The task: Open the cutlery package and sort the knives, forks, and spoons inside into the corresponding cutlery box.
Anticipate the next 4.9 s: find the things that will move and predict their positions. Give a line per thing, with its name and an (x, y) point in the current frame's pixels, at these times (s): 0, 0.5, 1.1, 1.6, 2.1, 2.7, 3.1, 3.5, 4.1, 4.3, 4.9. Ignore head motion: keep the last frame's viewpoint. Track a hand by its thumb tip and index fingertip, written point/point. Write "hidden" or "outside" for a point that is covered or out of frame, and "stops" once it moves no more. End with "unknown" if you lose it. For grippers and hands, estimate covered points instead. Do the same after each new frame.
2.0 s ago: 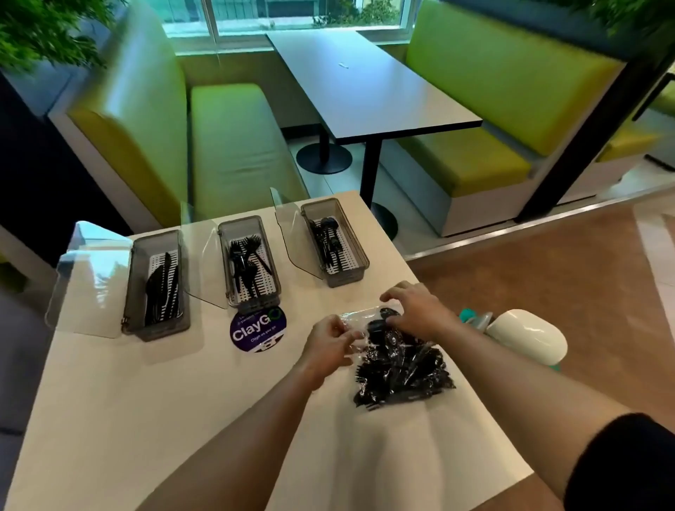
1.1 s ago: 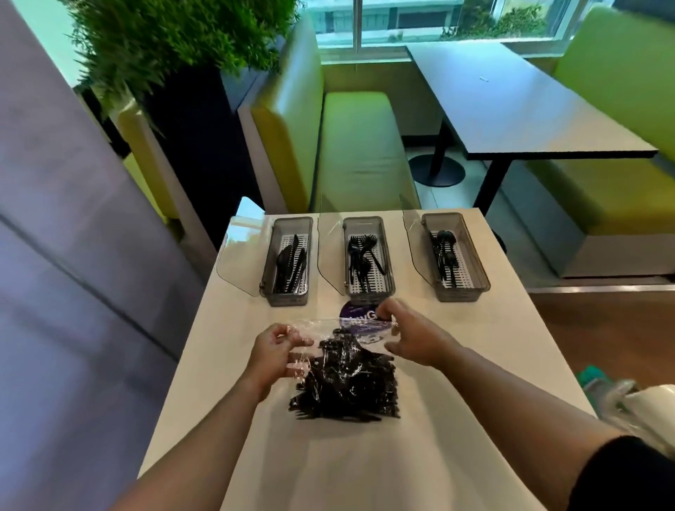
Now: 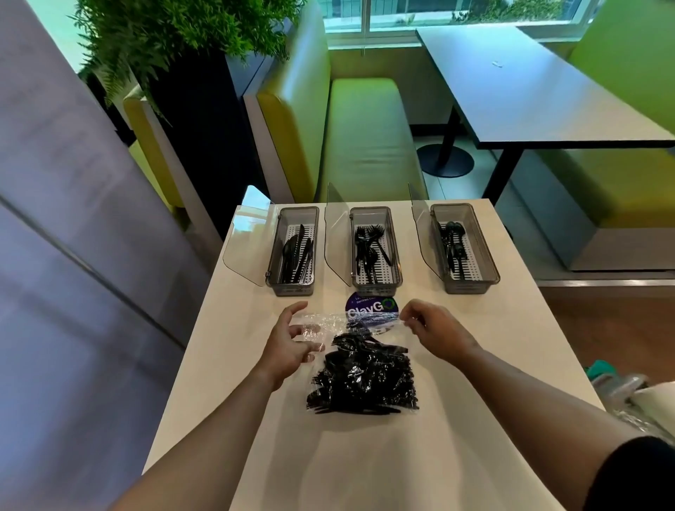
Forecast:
clear plastic bag of black cutlery: (361, 369) (363, 369) (364, 364) (366, 364) (371, 370) (374, 377) (375, 374) (374, 370) (367, 367) (370, 368) (371, 377)
left hand: (319, 349)/(309, 307) (316, 346)/(320, 337) (321, 341)/(322, 325) (328, 339)/(323, 325) (331, 347)/(328, 327) (336, 326)/(334, 331) (334, 331)/(332, 327) (337, 299)/(340, 308) (336, 287)/(338, 296) (348, 286)/(350, 293) (375, 289)/(375, 297)
right hand: (409, 318)/(404, 320) (427, 319)/(414, 317) (414, 303)/(401, 295) (395, 316)/(392, 312) (409, 299)/(410, 304) (367, 330)/(366, 316) (378, 292)/(379, 297) (378, 275)/(380, 275) (395, 320)/(386, 329) (383, 362)/(386, 344) (372, 381)/(365, 361)

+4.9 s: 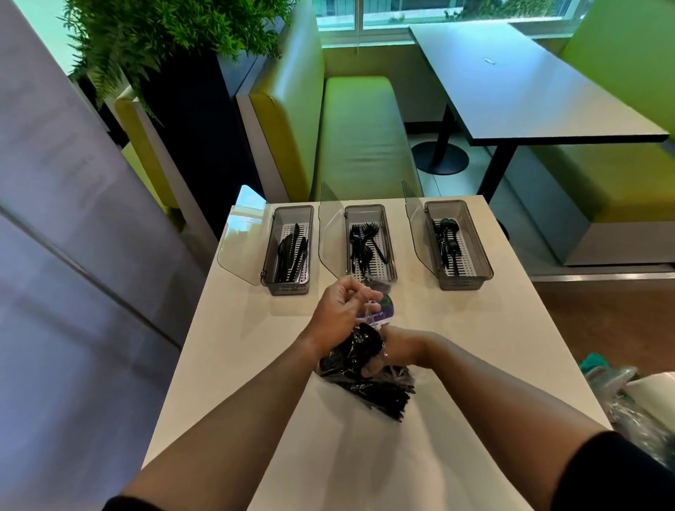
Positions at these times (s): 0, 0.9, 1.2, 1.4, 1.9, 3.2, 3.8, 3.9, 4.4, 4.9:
clear plastic bag of black cutlery: (366, 374) (371, 392) (374, 388) (378, 385) (388, 395) (396, 388) (399, 395) (398, 395) (397, 409) (397, 409)
bunch of mixed black plastic cutlery: hidden (381, 363) (389, 348) (395, 346) (406, 357) (418, 334) (418, 328) (418, 324) (414, 269) (388, 287)
left hand: (369, 286)/(369, 294) (360, 324)/(355, 327) (353, 314)/(352, 324) (349, 332)/(350, 330) (351, 356)/(357, 345) (363, 343)/(365, 329) (364, 358)/(364, 351) (363, 357)/(362, 351) (360, 292)/(351, 285) (410, 331)/(400, 311)
right hand: (367, 378)/(360, 358) (374, 388)/(372, 375) (386, 371)/(379, 364) (390, 363)/(386, 356) (397, 373)/(398, 369) (411, 350)/(405, 351) (412, 344)/(401, 337) (412, 337)/(401, 329) (399, 274)/(394, 266) (367, 282)/(368, 285)

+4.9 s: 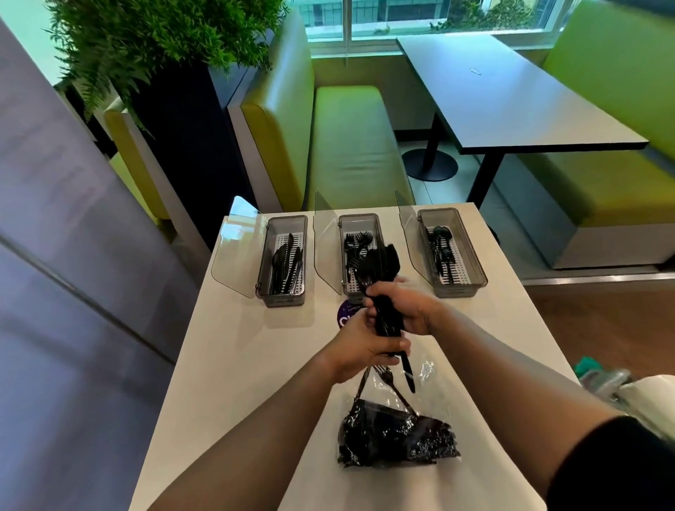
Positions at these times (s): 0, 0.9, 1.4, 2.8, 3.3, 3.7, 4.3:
bunch of mixed black plastic cutlery: (385, 298) (384, 270) (352, 301) (295, 279) (277, 275) (289, 275) (275, 274)
left hand: (409, 343)/(398, 321) (361, 282)/(367, 270) (362, 279)/(363, 285) (312, 259)/(320, 268) (282, 254)/(296, 261) (304, 259)/(310, 265) (283, 251)/(283, 257)
right hand: (364, 293)/(365, 296) (368, 274)/(363, 275) (338, 298)/(327, 300) (294, 288)/(295, 287) (286, 288)/(293, 282) (287, 292)/(297, 274) (280, 291)/(293, 271)

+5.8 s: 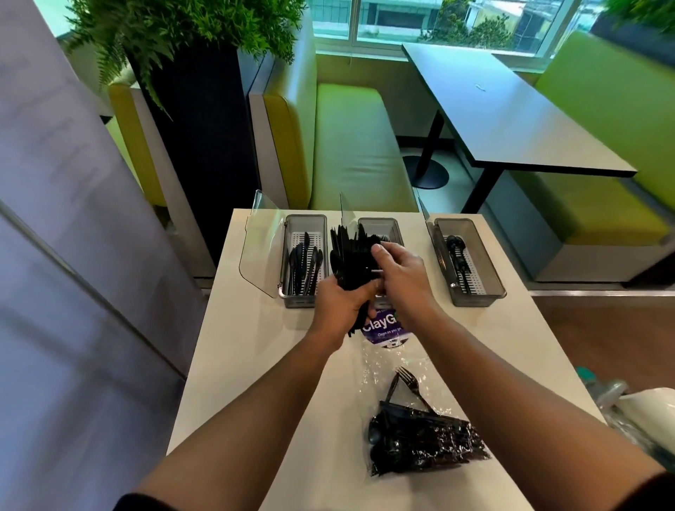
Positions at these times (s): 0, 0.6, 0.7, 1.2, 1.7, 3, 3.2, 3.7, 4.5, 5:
bunch of mixed black plastic cutlery: (353, 274) (390, 282) (393, 280) (403, 275) (409, 276) (397, 272) (394, 271) (379, 281) (382, 278) (390, 280)
black plastic spoons: hidden (427, 264) (438, 261) (456, 263) (469, 251) (489, 257) (489, 257) (489, 257) (489, 257) hidden
black plastic spoons: hidden hidden hidden hidden hidden hidden hidden hidden (415, 269) (456, 247)
left hand: (379, 281)/(372, 279) (404, 283)/(404, 284) (409, 281)/(408, 282) (419, 277)/(419, 276) (421, 276)/(425, 280) (408, 276)/(418, 280) (405, 275)/(412, 277) (391, 278)/(404, 278) (394, 276)/(406, 275) (403, 279)/(408, 282)
right hand: (372, 246)/(365, 248) (419, 256)/(409, 257) (435, 252)/(427, 251) (421, 256)/(424, 258) (449, 239)/(448, 238) (464, 222)/(457, 221) (419, 241)/(411, 246) (395, 259)/(390, 267) (410, 255)/(409, 254) (449, 226)/(443, 228)

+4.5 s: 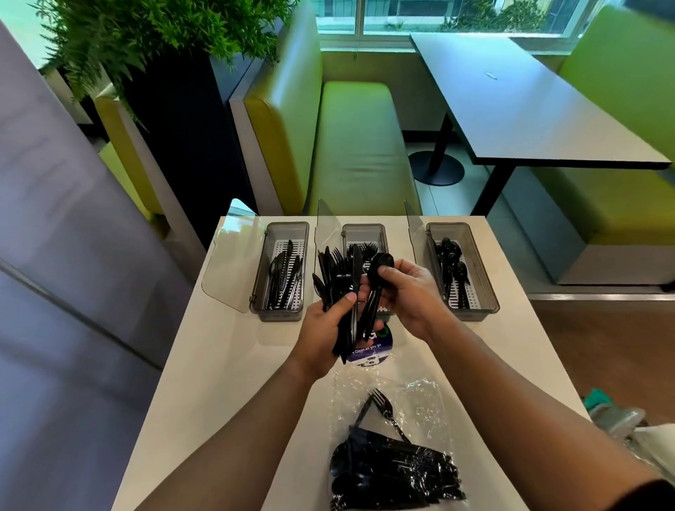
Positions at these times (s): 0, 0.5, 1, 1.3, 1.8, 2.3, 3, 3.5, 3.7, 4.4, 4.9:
bunch of mixed black plastic cutlery: (342, 297) (353, 299) (351, 300) (341, 298) (321, 298) (321, 313) (296, 323) (244, 321) (232, 320) (266, 302) (305, 312)
black plastic spoons: (376, 288) (428, 261) (452, 270) (452, 272) (452, 275) hidden hidden hidden hidden hidden hidden
black plastic knives: hidden hidden hidden hidden (347, 273) (367, 278) (349, 231) (290, 252) (278, 269) (275, 274) (272, 278)
left hand: (354, 295)/(368, 294) (367, 298)/(374, 300) (365, 302)/(370, 303) (355, 300)/(359, 300) (338, 298)/(345, 298) (337, 324)/(336, 329) (313, 328)/(312, 338) (265, 322)/(267, 326) (250, 316)/(256, 318) (287, 303)/(296, 303) (325, 311)/(335, 310)
right hand: (378, 271)/(377, 269) (425, 237)/(419, 239) (452, 261)/(453, 262) (426, 240)/(423, 239) (351, 262)/(353, 266) (333, 257)/(336, 262) (347, 212)/(345, 211) (280, 232)/(277, 238) (282, 258)/(274, 257) (265, 252)/(268, 267) (353, 202)/(340, 201)

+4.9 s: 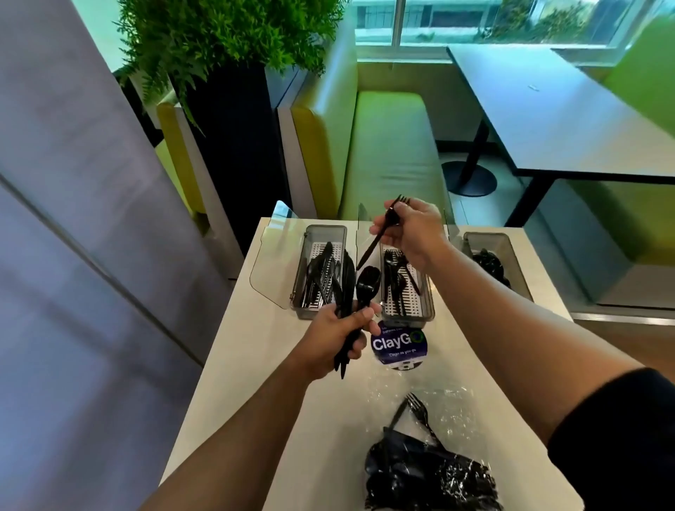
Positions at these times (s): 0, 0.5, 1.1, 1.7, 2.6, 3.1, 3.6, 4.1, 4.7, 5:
bunch of mixed black plastic cutlery: (350, 311) (348, 303) (349, 305) (347, 306) (373, 302) (394, 309) (391, 313) (378, 313) (371, 313) (367, 317)
black plastic forks: (384, 229) (398, 280) (411, 245) (402, 282) (411, 275) (417, 270) hidden hidden hidden hidden
black plastic spoon: hidden hidden hidden hidden (407, 281) (506, 280) (506, 283) stops
left hand: (371, 311)/(380, 311) (372, 302)/(371, 304) (366, 302)/(375, 308) (363, 304)/(374, 301) (392, 296)/(403, 297) (423, 301)/(421, 308) (405, 299)/(420, 301) (387, 301)/(403, 308) (381, 300)/(398, 305) (381, 303)/(396, 307)
right hand: (400, 208)/(387, 206) (360, 266)/(376, 274) (417, 216)/(418, 219) (400, 250)/(402, 252) (404, 266)/(397, 272) (496, 262)/(492, 267) (454, 244)/(449, 245) (389, 276)/(391, 279) (384, 272)/(372, 285) (392, 265)/(382, 281)

